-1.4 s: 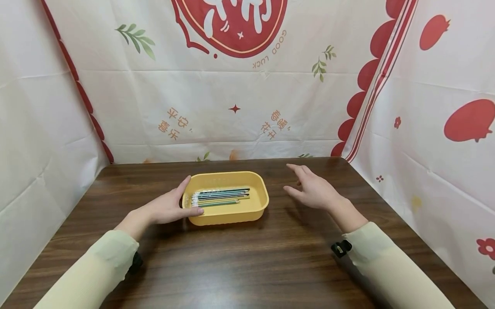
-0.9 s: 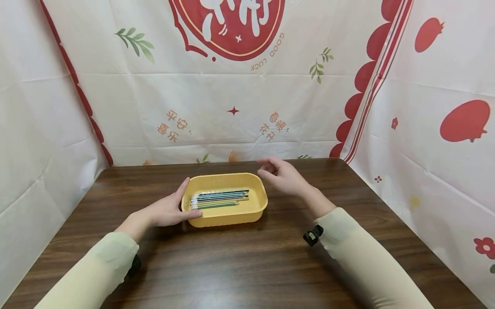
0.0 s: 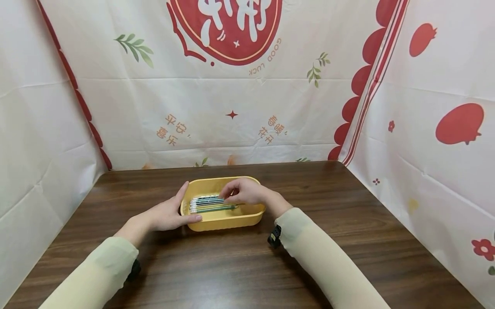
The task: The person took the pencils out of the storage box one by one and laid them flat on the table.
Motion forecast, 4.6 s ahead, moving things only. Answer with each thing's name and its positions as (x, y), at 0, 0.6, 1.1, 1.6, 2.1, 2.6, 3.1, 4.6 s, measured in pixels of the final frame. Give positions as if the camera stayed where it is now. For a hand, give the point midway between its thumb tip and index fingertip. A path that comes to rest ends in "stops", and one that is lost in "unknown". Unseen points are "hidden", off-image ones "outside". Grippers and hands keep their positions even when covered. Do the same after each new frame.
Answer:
green pencil: (214, 210) (214, 210) (214, 211) (214, 211) (214, 207) (225, 191) (257, 177) (283, 183)
right hand: (231, 201) (229, 210) (230, 211) (230, 210) (229, 206) (242, 190) (273, 177) (296, 182)

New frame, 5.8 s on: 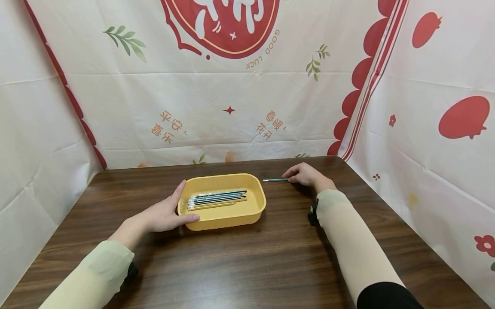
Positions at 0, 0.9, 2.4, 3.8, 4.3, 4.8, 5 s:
right hand: (294, 179) (288, 172) (224, 192) (224, 211) (224, 211) (224, 207) (221, 205)

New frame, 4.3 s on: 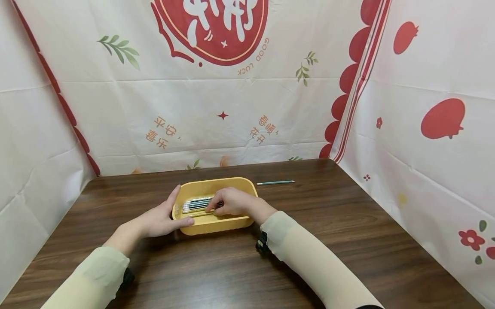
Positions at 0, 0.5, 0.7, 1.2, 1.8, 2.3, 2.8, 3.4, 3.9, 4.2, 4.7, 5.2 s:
short yellow pencil: (207, 214) (207, 212) (207, 210) (209, 199) (232, 181) (258, 172) (274, 173) (278, 184) stops
right hand: (218, 213) (218, 210) (215, 208) (215, 199) (239, 183) (265, 172) (281, 174) (284, 184) stops

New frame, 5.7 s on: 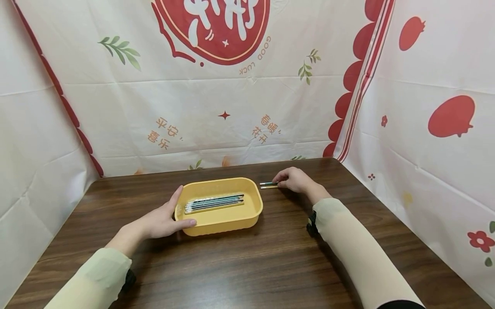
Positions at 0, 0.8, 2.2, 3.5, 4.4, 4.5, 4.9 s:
right hand: (283, 184) (270, 183) (221, 195) (223, 212) stops

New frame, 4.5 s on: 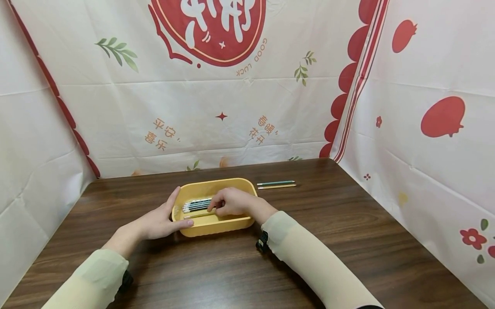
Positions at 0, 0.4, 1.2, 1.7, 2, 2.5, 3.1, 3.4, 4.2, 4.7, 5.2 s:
long yellow pencil: (212, 214) (211, 210) (213, 193) (237, 183) (253, 182) (278, 181) (284, 190) stops
right hand: (221, 212) (221, 210) (220, 194) (245, 184) (262, 182) (286, 181) (290, 190) (290, 191) (289, 190) (289, 190) (284, 184)

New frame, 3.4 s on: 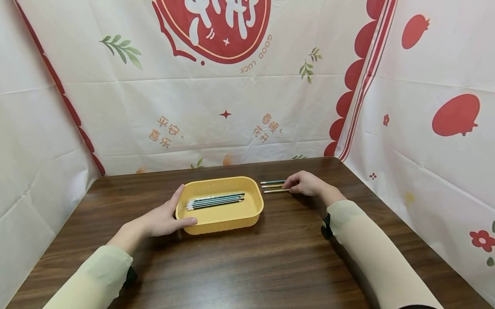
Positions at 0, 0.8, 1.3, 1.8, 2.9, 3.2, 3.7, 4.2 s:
right hand: (294, 191) (293, 189) (293, 189) (288, 183) (232, 189) (224, 190) (221, 199) (223, 205)

